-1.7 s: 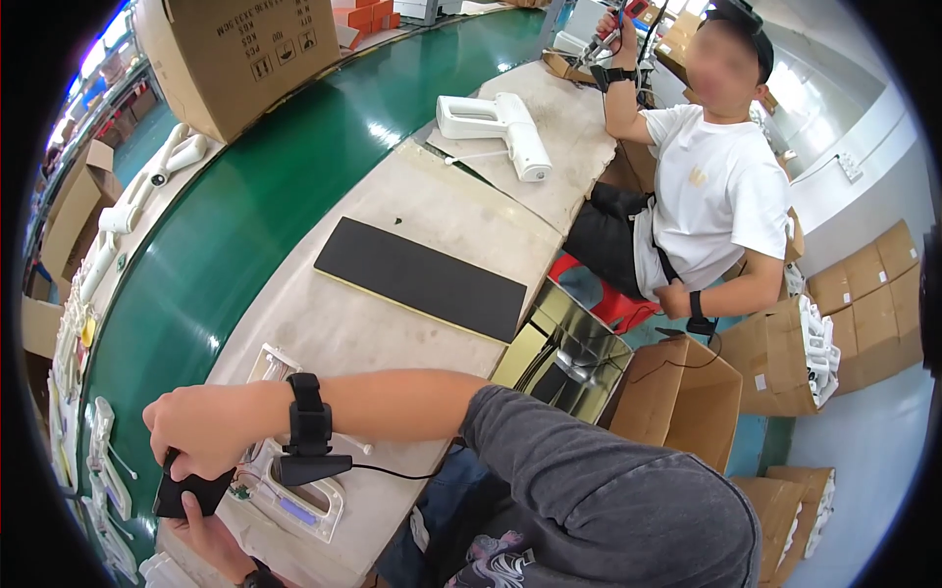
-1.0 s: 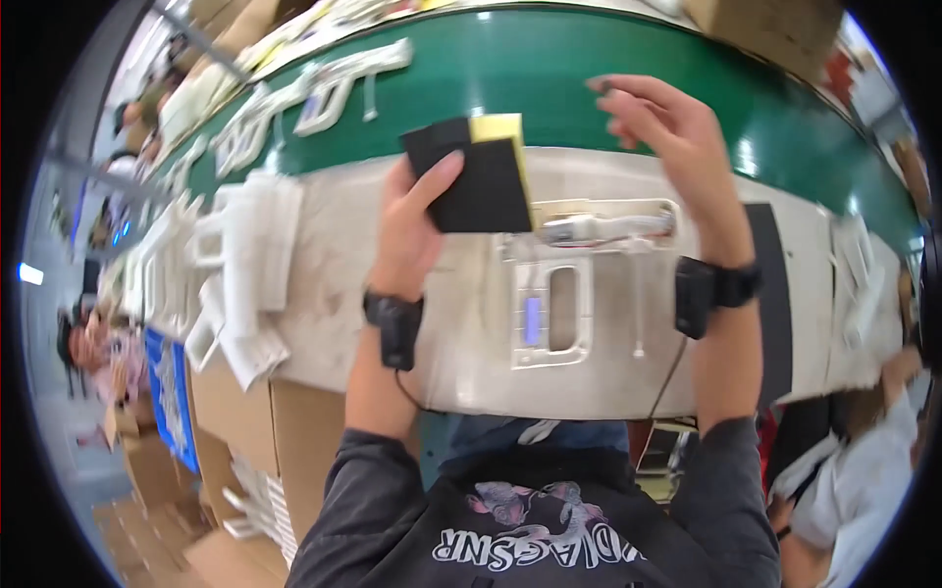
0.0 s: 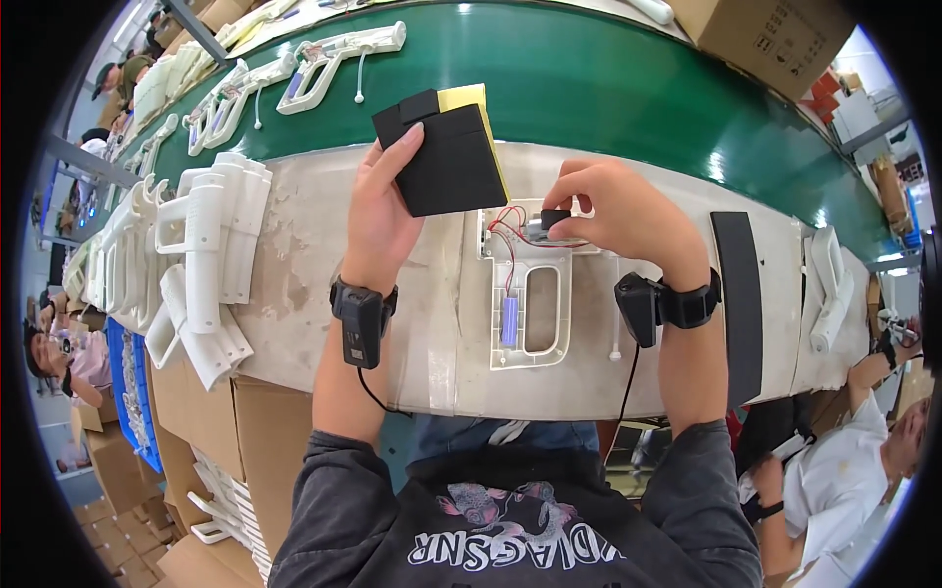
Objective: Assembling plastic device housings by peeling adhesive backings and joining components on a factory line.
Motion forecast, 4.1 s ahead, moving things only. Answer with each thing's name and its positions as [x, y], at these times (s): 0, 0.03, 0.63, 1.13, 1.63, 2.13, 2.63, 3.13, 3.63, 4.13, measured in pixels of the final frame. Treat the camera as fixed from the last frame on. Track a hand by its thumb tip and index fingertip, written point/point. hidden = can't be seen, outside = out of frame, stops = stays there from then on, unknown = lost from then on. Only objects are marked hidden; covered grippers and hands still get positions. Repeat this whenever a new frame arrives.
black foam pad sheet with yellow backing: [445, 153] [445, 153] [505, 185] [523, 200] [446, 147] [448, 145] [452, 146] [449, 143] stops
small black foam pad: hidden hidden hidden [541, 157] [534, 302] [520, 313] [534, 335] [545, 316] [519, 325] [516, 323]
left hand: [409, 131]/[423, 109] [409, 131]/[423, 109] [493, 168]/[500, 143] [520, 194]/[523, 167] [409, 118]/[435, 105] [408, 117]/[432, 103] [416, 122]/[435, 104] [423, 109]/[455, 92] unknown
right hand: [556, 234]/[553, 210] [556, 233]/[553, 210] [567, 154]/[554, 122] [558, 168]/[542, 134] [543, 280]/[527, 267] [528, 291]/[510, 281] [551, 341]/[543, 313] [566, 327]/[560, 289] [539, 315]/[531, 299] [536, 309]/[529, 300]

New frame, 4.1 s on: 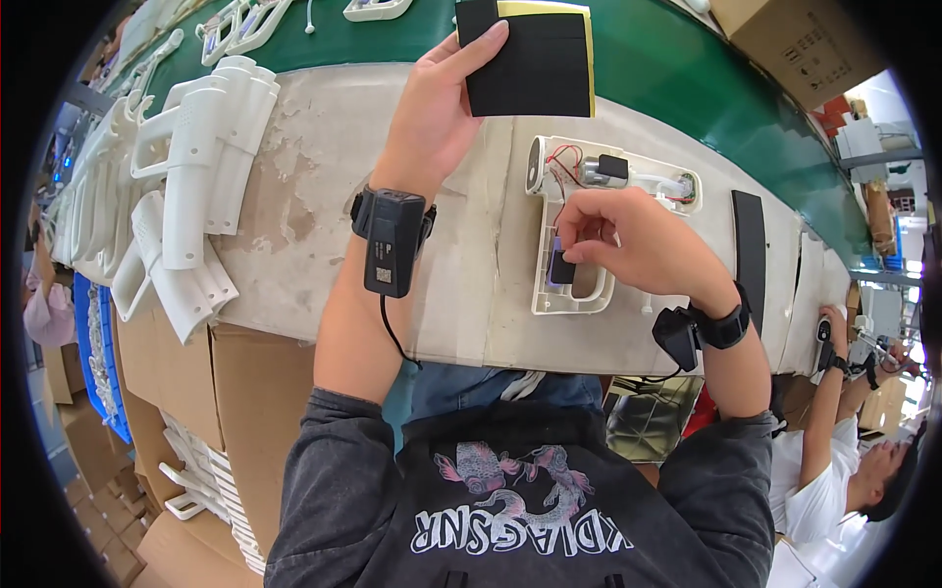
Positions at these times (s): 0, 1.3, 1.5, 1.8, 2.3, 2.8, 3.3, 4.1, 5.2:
black foam pad sheet with yellow backing: [530, 59] [388, 103] [393, 120] stops
white housing half with motor and battery: [589, 184] [589, 184] [589, 184] [589, 184] [589, 184] [589, 184] [596, 194] [626, 191] [636, 187]
small black foam pad: [562, 268] [604, 240] stops
left hand: [490, 26]/[511, 19] [354, 81]/[335, 45] [376, 79]/[360, 36] [707, 294]/[720, 245] [713, 299]/[697, 244] [504, 170]/[481, 134] [564, 161]/[529, 139] [538, 128]/[539, 129] [498, 95]/[495, 86]
right hand: [582, 255]/[577, 245] [763, 176]/[758, 177] [760, 174]/[758, 178] [783, 188]/[780, 193] [782, 192]/[781, 193] [696, 185]/[700, 148] [667, 231]/[676, 161] [683, 226]/[693, 165] [704, 227]/[687, 151]

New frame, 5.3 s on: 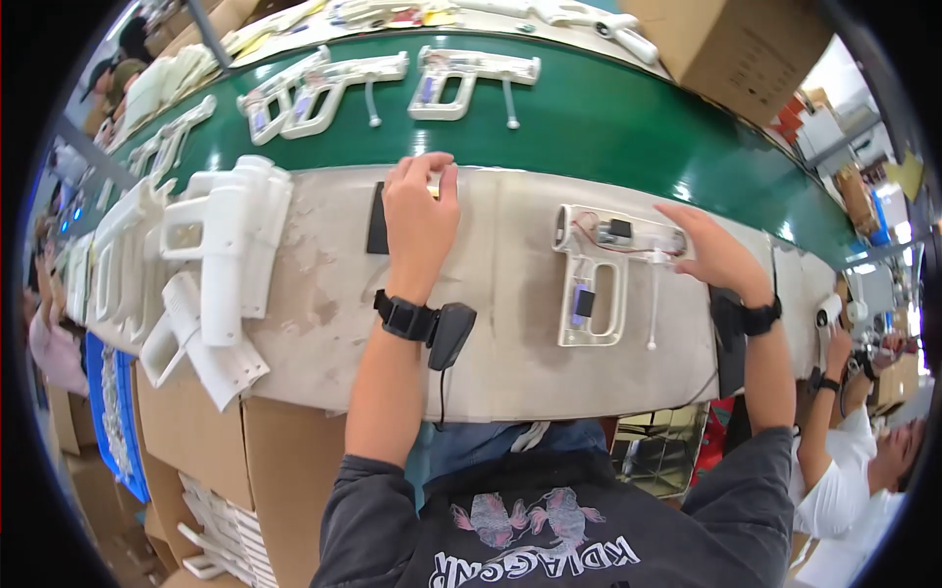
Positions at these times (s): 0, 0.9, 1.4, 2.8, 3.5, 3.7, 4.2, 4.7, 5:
white housing half with motor and battery: [606, 253] [636, 270] stops
white plastic housing cover: [221, 247] [221, 247] [208, 230] [668, 346] [650, 251] [648, 243] [649, 245] [660, 238] [653, 243]
left hand: [468, 179]/[464, 170] [246, 291]/[189, 264] [249, 273]/[185, 225] [662, 333]/[646, 240] [609, 271]/[622, 205] [614, 256]/[622, 199] [611, 269]/[617, 205] [614, 262]/[623, 201] [608, 267]/[620, 210]
right hand: [683, 270]/[662, 207] [692, 351]/[685, 316] [631, 394]/[624, 357] [684, 319]/[690, 264] [696, 274]/[696, 217] [690, 261]/[687, 213] [683, 267]/[679, 219] [688, 264]/[686, 216] [679, 267]/[675, 222]

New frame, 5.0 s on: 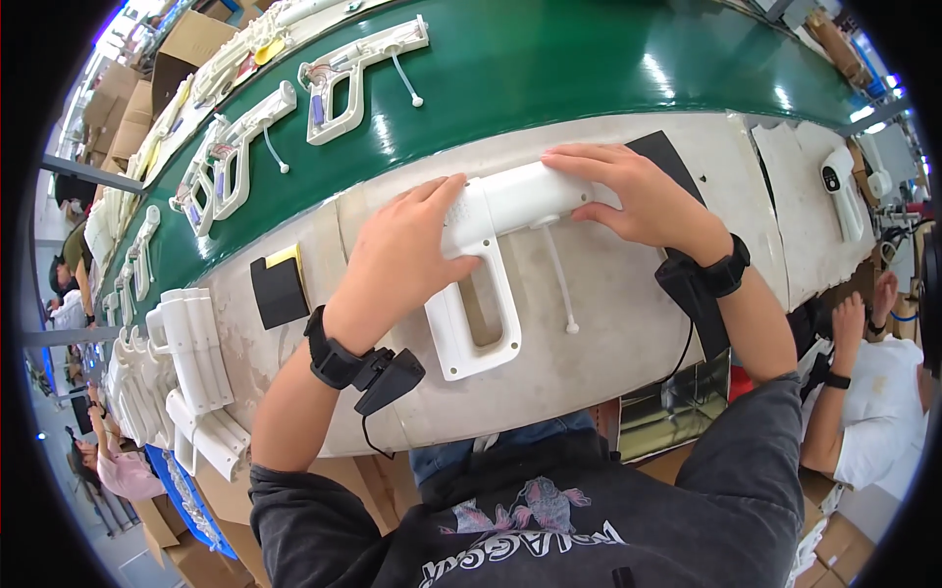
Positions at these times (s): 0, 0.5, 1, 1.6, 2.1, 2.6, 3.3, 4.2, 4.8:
black foam pad sheet with yellow backing: [280, 288] [280, 288] [280, 288] [280, 288] [280, 288] [280, 288] [284, 270] [348, 296] [281, 267]
white housing half with motor and battery: [493, 240] [500, 239] [501, 287] [757, 142] [807, 177] [787, 181] [787, 181] [787, 181] hidden
white housing half with motor and battery: [353, 71] [353, 71] [353, 71] [353, 71] [353, 71] [353, 71] [370, 120] [292, 411] [292, 411]
white plastic housing cover: [486, 220] [495, 224] [506, 278] [769, 128] [811, 168] [796, 176] [796, 176] [796, 176] hidden
small black foam pad: hidden hidden hidden hidden hidden hidden hidden [336, 242] [459, 197]
left hand: [467, 257]/[459, 181] [474, 265]/[464, 177] [477, 299]/[475, 209] [428, 236]/[425, 203] [469, 251]/[472, 237] [392, 229]/[385, 213] [293, 248]/[280, 237] [404, 280]/[385, 241] [291, 257]/[296, 224]
right hand: [586, 209]/[549, 158] [583, 210]/[548, 157] [578, 224]/[560, 205] [816, 187]/[796, 182] [828, 217]/[828, 219] [411, 110]/[408, 98] [442, 231]/[435, 216] [346, 260]/[312, 237] [462, 202]/[449, 183]

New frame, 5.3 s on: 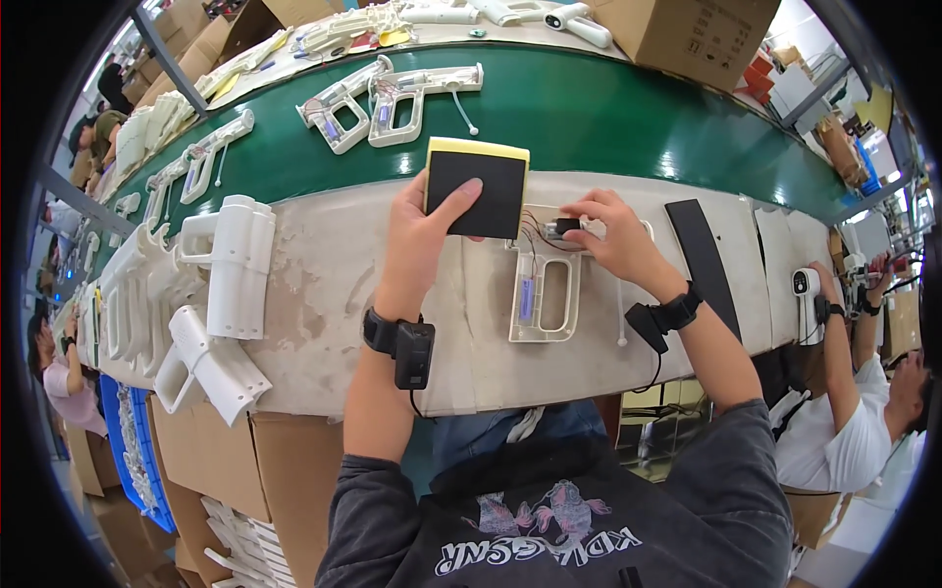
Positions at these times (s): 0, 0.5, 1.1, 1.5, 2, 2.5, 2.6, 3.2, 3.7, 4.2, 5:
black foam pad sheet with yellow backing: [478, 188] [493, 206] [474, 182] [448, 180] [450, 180] [452, 180] [449, 179] [427, 224] stops
white plastic housing cover: [230, 259] [230, 259] [230, 259] [230, 259] [230, 259] [230, 259] [230, 259] [231, 259] [329, 128] [636, 268] [589, 231]
small black foam pad: hidden hidden [581, 189] [534, 308] [538, 291] [537, 299] [541, 294] [541, 294] [541, 294] hidden hidden
left hand: [474, 181]/[475, 171] [502, 210]/[493, 183] [471, 190]/[475, 161] [437, 165]/[446, 157] unknown
right hand: [572, 232]/[564, 210] [544, 214]/[533, 186] [590, 205]/[571, 192] [558, 308]/[530, 299] [571, 287]/[533, 281] [571, 295]/[529, 286] [574, 278]/[537, 266] [659, 240]/[645, 222] [576, 234]/[554, 182] [621, 252]/[589, 223] [641, 261]/[635, 211]

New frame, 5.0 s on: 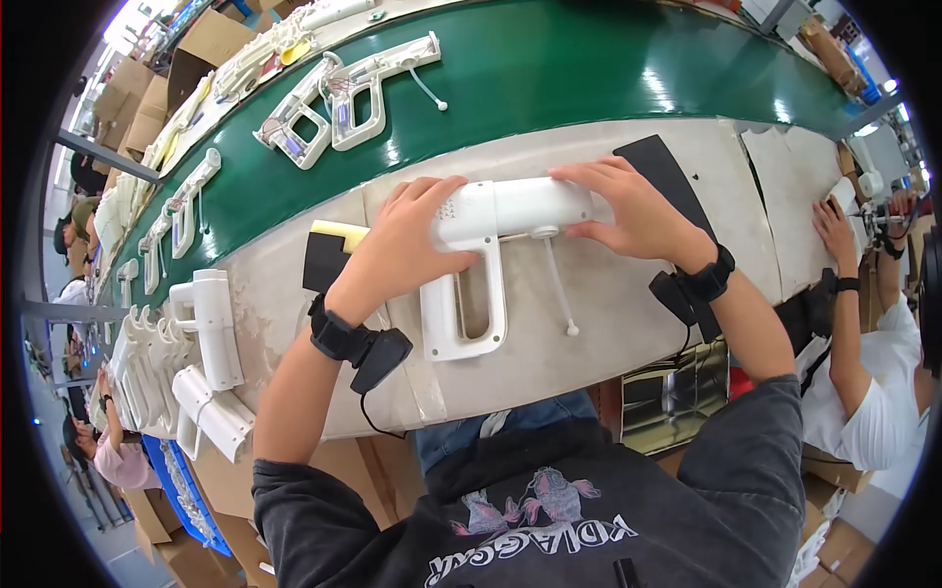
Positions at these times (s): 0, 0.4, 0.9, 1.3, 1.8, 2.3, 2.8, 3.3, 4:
black foam pad sheet with yellow backing: [330, 256] [330, 256] [330, 256] [330, 256] [330, 256] [341, 251] [341, 255] [327, 307] [407, 366]
white housing half with motor and battery: [492, 240] [492, 240] [496, 247] [625, 264] [767, 181] [772, 168] stops
white housing half with motor and battery: [371, 82] [371, 82] [371, 82] [371, 82] [371, 82] [371, 82] [418, 64] [462, 247] [411, 293]
white plastic housing cover: [486, 222] [484, 221] [492, 228] [636, 241] [780, 174] [779, 161] stops
left hand: [468, 258]/[462, 182] [468, 262]/[461, 186] [465, 270]/[463, 200] [587, 276]/[607, 180] [454, 224]/[451, 174] [356, 260]/[337, 232] [361, 288]/[304, 261] [332, 314]/[326, 305] [428, 382]/[413, 357]
right hand: [578, 232]/[553, 175] [574, 235]/[549, 178] [573, 232]/[550, 183] [705, 270]/[694, 229] [795, 216]/[787, 224] [676, 138]/[677, 122] [428, 123]/[429, 112] [486, 350]/[485, 338] [439, 362]/[417, 336]

